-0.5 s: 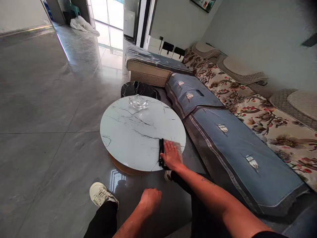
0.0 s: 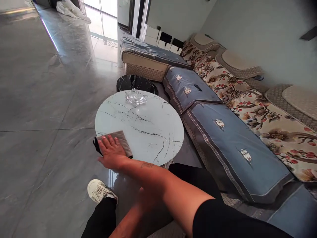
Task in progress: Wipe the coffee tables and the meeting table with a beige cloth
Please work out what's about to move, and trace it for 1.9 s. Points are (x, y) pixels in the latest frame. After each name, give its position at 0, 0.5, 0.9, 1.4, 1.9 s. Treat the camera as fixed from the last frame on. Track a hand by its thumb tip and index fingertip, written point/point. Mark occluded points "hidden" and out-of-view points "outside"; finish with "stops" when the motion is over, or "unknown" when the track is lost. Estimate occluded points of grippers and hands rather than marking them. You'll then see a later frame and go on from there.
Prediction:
beige cloth with black trim: (114, 146) (127, 151) (166, 149) (165, 148) (156, 147)
right hand: (97, 158)/(99, 141) (115, 166)/(115, 149) (159, 148)/(160, 138) (162, 146)/(161, 137) (148, 146)/(148, 136)

